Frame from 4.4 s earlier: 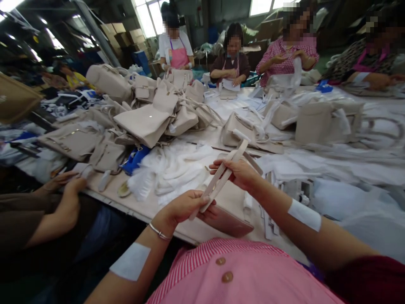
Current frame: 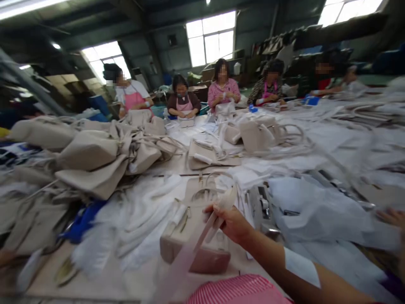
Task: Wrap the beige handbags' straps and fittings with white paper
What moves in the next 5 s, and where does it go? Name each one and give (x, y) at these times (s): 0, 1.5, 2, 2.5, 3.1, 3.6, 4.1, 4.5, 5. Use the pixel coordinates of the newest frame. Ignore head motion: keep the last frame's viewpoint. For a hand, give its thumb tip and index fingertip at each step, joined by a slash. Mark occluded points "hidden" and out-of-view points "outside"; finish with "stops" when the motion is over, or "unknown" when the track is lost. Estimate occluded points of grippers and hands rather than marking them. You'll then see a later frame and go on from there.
beige handbag with long straps: (197, 230) (193, 205) hidden hidden (190, 214) (192, 215) (195, 220) (188, 227) (167, 253)
white translucent paper sleeve: (180, 266) hidden hidden hidden (160, 259) (163, 247) (172, 245) (174, 252) (161, 275)
right hand: (215, 207)/(209, 211) (195, 215)/(196, 222) unknown

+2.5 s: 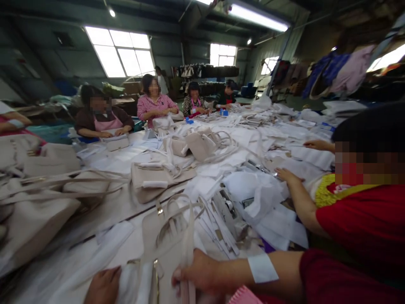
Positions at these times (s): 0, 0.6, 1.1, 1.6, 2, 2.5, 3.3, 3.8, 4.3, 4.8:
beige handbag with long straps: hidden (164, 284) (172, 288) (181, 296) outside outside outside (186, 288) (186, 299) outside

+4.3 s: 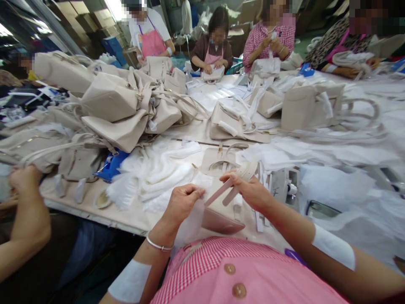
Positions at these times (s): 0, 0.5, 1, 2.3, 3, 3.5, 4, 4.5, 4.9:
beige handbag with long straps: (221, 194) (218, 199) (216, 201) (215, 201) (217, 201) (218, 201) stops
white translucent paper sleeve: (192, 215) (189, 221) (188, 224) (186, 216) (189, 224) (191, 224) (186, 229) (198, 227) (194, 213)
left hand: (205, 190)/(204, 197) (204, 195)/(202, 200) (206, 193)/(207, 199) (188, 184)/(194, 176) (209, 192)/(207, 199) (209, 199)/(207, 206) (206, 192)/(210, 196) (206, 200)/(205, 184) (199, 189)/(200, 180)
right hand: (230, 175)/(222, 180) (237, 157)/(239, 167) (214, 178)/(221, 189) (216, 179)/(218, 186) (248, 148)/(233, 154) (241, 153)/(227, 158) (209, 194)/(202, 177) (227, 159)/(221, 162) (218, 159)/(210, 162)

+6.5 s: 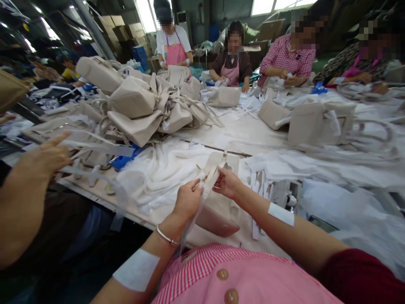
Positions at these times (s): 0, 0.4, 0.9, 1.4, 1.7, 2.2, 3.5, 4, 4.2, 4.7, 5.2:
beige handbag with long straps: (218, 198) (220, 193) (219, 192) (219, 191) (219, 193) (219, 192) (218, 192) (217, 191) (218, 191) (215, 190) (213, 192)
white translucent paper sleeve: (193, 215) (195, 207) (195, 208) (197, 207) (198, 205) (198, 204) (197, 202) (200, 197) (201, 193) (204, 189) (203, 199)
left hand: (202, 186)/(201, 178) (205, 180)/(204, 174) (205, 180)/(204, 174) (209, 174)/(207, 169) (210, 173)/(207, 167) (211, 171)/(209, 166) (211, 171)/(209, 166) (213, 170)/(212, 166) (215, 170)/(217, 171) (217, 171)/(215, 174) (214, 171)/(215, 173)
right hand: (216, 172)/(211, 176) (223, 169)/(219, 172) (218, 170)/(211, 178) (214, 171)/(211, 173) (216, 168)/(213, 169) (217, 169)/(214, 170) (218, 169)/(212, 172) (217, 166)/(218, 170) (218, 175)/(218, 174) (223, 177)/(221, 177) (225, 173)/(223, 173)

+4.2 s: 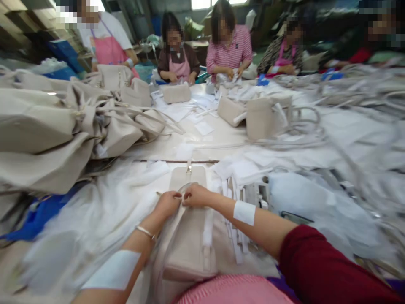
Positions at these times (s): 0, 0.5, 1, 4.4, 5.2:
beige handbag with long straps: (189, 226) (184, 226) (183, 228) (173, 273) (169, 284)
white translucent paper sleeve: (166, 241) (170, 232) (172, 243) (154, 283) outside
left hand: (180, 199)/(183, 197) (182, 199)/(181, 203) (179, 199)/(182, 199) (166, 286)/(173, 294) (159, 297)/(165, 301)
right hand: (184, 205)/(185, 202) (191, 205)/(190, 204) (193, 197)/(192, 196) unknown

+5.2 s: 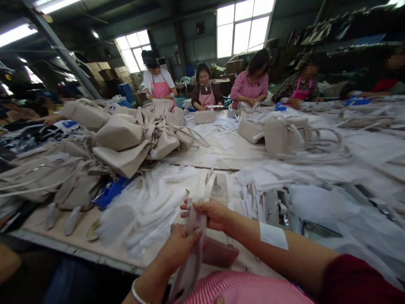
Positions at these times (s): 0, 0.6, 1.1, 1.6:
white translucent paper sleeve: (192, 247) (197, 242) (184, 232) (190, 205)
left hand: (203, 230)/(204, 240) (211, 211)/(211, 217) (200, 212)/(196, 220) (187, 159)/(186, 165)
right hand: (194, 200)/(188, 203) (199, 195)/(196, 196) (206, 175)/(207, 173) (205, 192)/(199, 188)

